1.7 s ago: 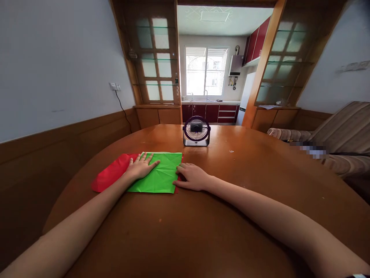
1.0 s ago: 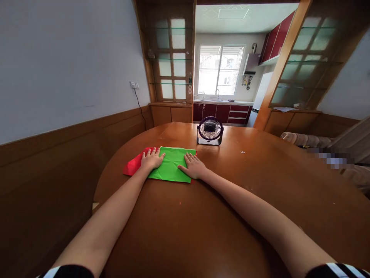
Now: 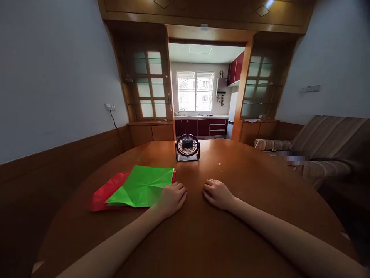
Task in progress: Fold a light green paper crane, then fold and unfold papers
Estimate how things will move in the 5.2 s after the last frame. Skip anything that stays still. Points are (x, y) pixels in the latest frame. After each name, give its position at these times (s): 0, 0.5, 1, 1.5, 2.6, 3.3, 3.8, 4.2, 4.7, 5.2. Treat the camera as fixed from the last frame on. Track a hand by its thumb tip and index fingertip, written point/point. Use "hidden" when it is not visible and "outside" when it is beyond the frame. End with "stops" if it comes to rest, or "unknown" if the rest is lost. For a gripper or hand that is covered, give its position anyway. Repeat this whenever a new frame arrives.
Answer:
bright green square paper: (146, 186) (146, 186) (146, 186) (146, 186) (143, 185) (148, 184) (164, 180) (170, 185) (185, 191) (191, 185)
right hand: (204, 191)/(206, 195) (188, 183)/(190, 185) (186, 184)/(188, 186) (192, 191)/(188, 191) (192, 191)/(188, 191) (194, 191)/(185, 180) (193, 191)/(185, 177) (194, 196)/(185, 191) (214, 195)/(209, 197) (216, 181)/(215, 187)

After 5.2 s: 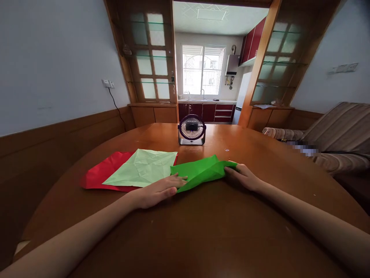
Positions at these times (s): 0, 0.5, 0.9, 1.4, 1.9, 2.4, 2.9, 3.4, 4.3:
left hand: (181, 190)/(191, 188) (188, 182)/(186, 170) (184, 182)/(177, 159) (210, 181)/(212, 172) (212, 176)/(209, 166) (203, 177)/(197, 164) (197, 178)/(187, 163) (197, 179)/(188, 163) (189, 171)/(192, 154)
right hand: (225, 168)/(222, 174) (221, 162)/(220, 166) (218, 166)/(216, 154) (219, 167)/(217, 160) (212, 172)/(208, 162) (210, 177)/(209, 162) (201, 179)/(203, 159) (214, 177)/(210, 163) (221, 166)/(224, 149)

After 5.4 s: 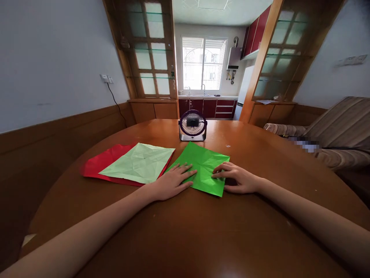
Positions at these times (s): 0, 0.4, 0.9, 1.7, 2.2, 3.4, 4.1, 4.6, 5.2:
bright green square paper: (200, 168) (200, 167) (198, 164) stops
left hand: (193, 184)/(197, 172) (193, 189)/(198, 177) (192, 186)/(192, 186) (193, 179)/(197, 174) (196, 182)/(204, 177) (203, 181)/(204, 172) (200, 186)/(204, 175) (194, 190)/(206, 176) (194, 190)/(205, 174)
right hand: (223, 189)/(211, 179) (225, 183)/(215, 177) (225, 179)/(220, 179) (217, 170)/(224, 174) (215, 168)/(223, 173) (217, 169)/(220, 171) (217, 184)/(202, 184) (218, 182)/(201, 186) (222, 181)/(208, 186)

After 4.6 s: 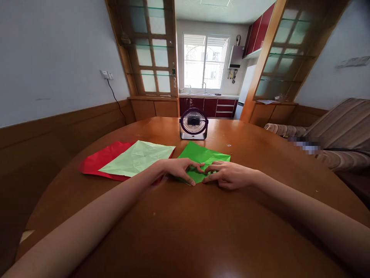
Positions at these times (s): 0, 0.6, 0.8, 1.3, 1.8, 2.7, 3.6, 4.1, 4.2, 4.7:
right hand: (219, 181)/(202, 184) (223, 180)/(209, 184) (226, 179)/(213, 183) (230, 178)/(221, 183) (232, 177)/(230, 182) (224, 184)/(206, 184) (232, 178)/(221, 183) (240, 172)/(238, 180) (239, 171)/(234, 177) (233, 175)/(235, 181)

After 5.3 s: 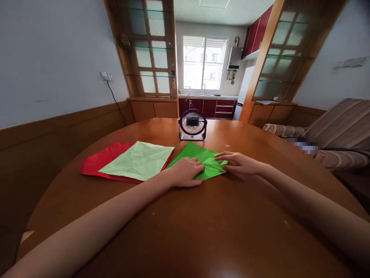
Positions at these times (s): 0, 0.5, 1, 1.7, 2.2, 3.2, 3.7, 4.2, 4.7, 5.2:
bright green square paper: (198, 160) (200, 159) (208, 161) (211, 161) (208, 173) (212, 183) (211, 185) (211, 189) stops
left hand: (204, 180)/(201, 174) (200, 177)/(202, 178) (195, 174)/(196, 177) (203, 175)/(208, 168) (192, 168)/(194, 168) (199, 183)/(208, 169) (198, 177)/(200, 164) (198, 177)/(199, 164) (199, 171)/(198, 166) (202, 176)/(208, 167)
right hand: (224, 168)/(215, 164) (224, 169)/(216, 168) (224, 174)/(217, 175) (223, 168)/(215, 161) (220, 186)/(211, 183) (214, 153)/(214, 150) (213, 162)/(211, 159) (220, 169)/(208, 164) (220, 175)/(207, 169) (220, 177)/(207, 170)

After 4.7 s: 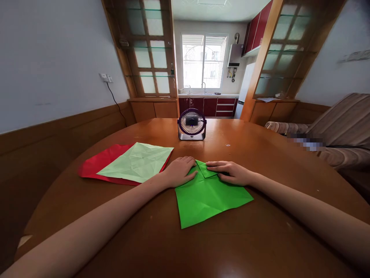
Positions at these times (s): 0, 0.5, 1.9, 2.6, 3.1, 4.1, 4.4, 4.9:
bright green square paper: (210, 192) (210, 192) (210, 192) (210, 193) (211, 195) (197, 180) (200, 178) (200, 163)
left hand: (197, 173)/(197, 167) (200, 178)/(207, 168) (200, 181)/(203, 166) (201, 183)/(209, 172) (198, 167)/(201, 161) (175, 157)/(178, 156) (175, 163)/(179, 164) (185, 174)/(180, 184)
right hand: (220, 177)/(206, 170) (219, 179)/(206, 172) (221, 174)/(211, 172) (236, 178)/(227, 177) (231, 181)/(223, 179) (234, 167)/(225, 163) (228, 168)/(219, 163) (198, 173)/(193, 167)

